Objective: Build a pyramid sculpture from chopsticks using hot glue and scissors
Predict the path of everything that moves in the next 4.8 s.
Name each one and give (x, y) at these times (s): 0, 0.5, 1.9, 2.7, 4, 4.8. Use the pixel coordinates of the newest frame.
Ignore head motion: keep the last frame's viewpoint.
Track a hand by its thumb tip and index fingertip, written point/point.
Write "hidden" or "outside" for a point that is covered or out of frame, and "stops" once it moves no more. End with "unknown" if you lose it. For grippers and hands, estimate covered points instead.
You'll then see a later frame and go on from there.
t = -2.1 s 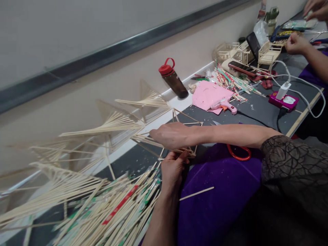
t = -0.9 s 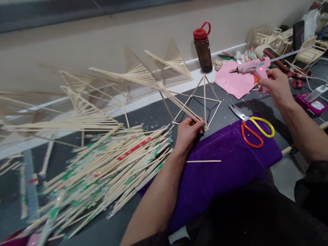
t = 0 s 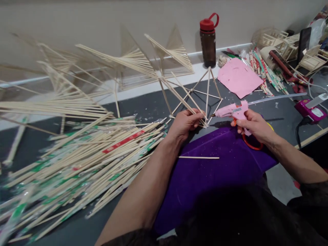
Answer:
pink hot glue gun: (235, 111) (230, 113) (228, 116) (228, 119) (252, 89) (255, 89)
single wooden chopstick: (188, 94) (182, 90) (180, 91) (180, 92) (182, 94) (184, 93)
right hand: (235, 122)/(235, 117) (231, 125)/(235, 124) (230, 127)/(237, 130) (230, 127)/(230, 126) (253, 91)/(252, 93) (258, 90)/(257, 96)

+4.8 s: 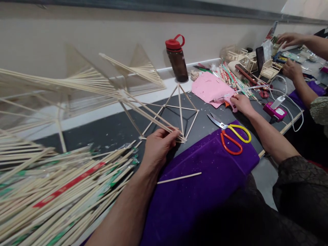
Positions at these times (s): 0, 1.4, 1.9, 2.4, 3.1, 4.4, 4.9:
right hand: (232, 99)/(232, 104) (236, 104)/(234, 109) (235, 108)/(233, 109) (231, 106)/(230, 104) (191, 131)/(188, 132) (183, 134)/(183, 136) (187, 133)/(183, 135)

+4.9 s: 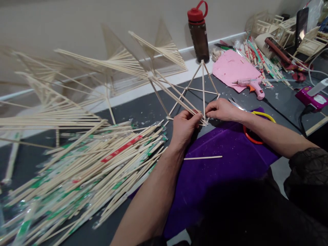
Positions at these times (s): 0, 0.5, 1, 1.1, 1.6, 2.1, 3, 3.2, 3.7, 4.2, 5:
single wooden chopstick: (179, 94) (180, 94) (180, 95) (180, 94) (182, 98) (179, 101) stops
right hand: (208, 115)/(204, 117) (206, 117)/(204, 118) (206, 117)/(204, 118) (206, 116)/(205, 117) (186, 85)/(183, 92) (171, 89)/(171, 98) (197, 98)/(194, 104) (214, 113)/(212, 117) (207, 119)/(204, 123) stops

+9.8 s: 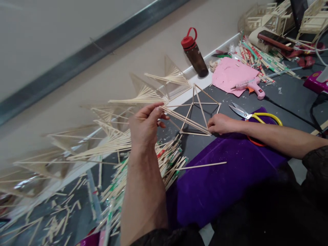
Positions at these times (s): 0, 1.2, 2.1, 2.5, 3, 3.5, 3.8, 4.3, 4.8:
chopstick pyramid frame: (195, 113) (194, 114) (194, 120) (194, 122) (195, 121) (194, 119) (192, 118) (193, 119) (198, 120)
single wooden chopstick: (187, 119) (186, 119) (177, 123) (176, 123) (172, 122) (172, 122) (168, 123) (167, 123) (173, 122)
left hand: (164, 108)/(163, 104) (162, 108)/(165, 104) (165, 101)/(170, 98) (166, 101)/(171, 97) (160, 104)/(161, 98) (170, 114)/(174, 113) (166, 114)/(171, 115) (179, 119)/(178, 118) (180, 116)/(183, 117)
right hand: (212, 130)/(211, 134) (219, 103)/(217, 100) (219, 124)/(221, 125) (217, 128)/(221, 129) (216, 129)/(219, 129) (216, 108)/(214, 110) (208, 106)/(208, 107) (207, 102)/(202, 101) (212, 106)/(210, 107)

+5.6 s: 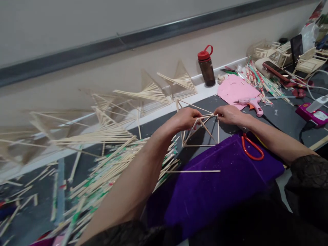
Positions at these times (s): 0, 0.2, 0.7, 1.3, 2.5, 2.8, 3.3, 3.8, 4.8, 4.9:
chopstick pyramid frame: (200, 126) (201, 126) (200, 126) (200, 127) (193, 129) stops
single wooden chopstick: (191, 132) (191, 132) (190, 132) (191, 133) (186, 126) (184, 125) (177, 128) (177, 125) stops
left hand: (202, 122)/(203, 124) (205, 123)/(202, 126) (205, 124)/(204, 124) (202, 125)/(202, 126) (183, 147)/(183, 149) (185, 146)/(183, 149) (176, 136)/(176, 137) (180, 108)/(180, 105) (183, 108)/(183, 111) (182, 107)/(182, 110)
right hand: (219, 117)/(214, 115) (218, 118)/(214, 116) (218, 117)/(213, 116) (214, 111)/(211, 114) (192, 104)/(191, 104) (187, 104)/(186, 104) (182, 104)/(181, 105) (183, 101)/(182, 103) (185, 103)/(183, 102) (185, 104)/(182, 103)

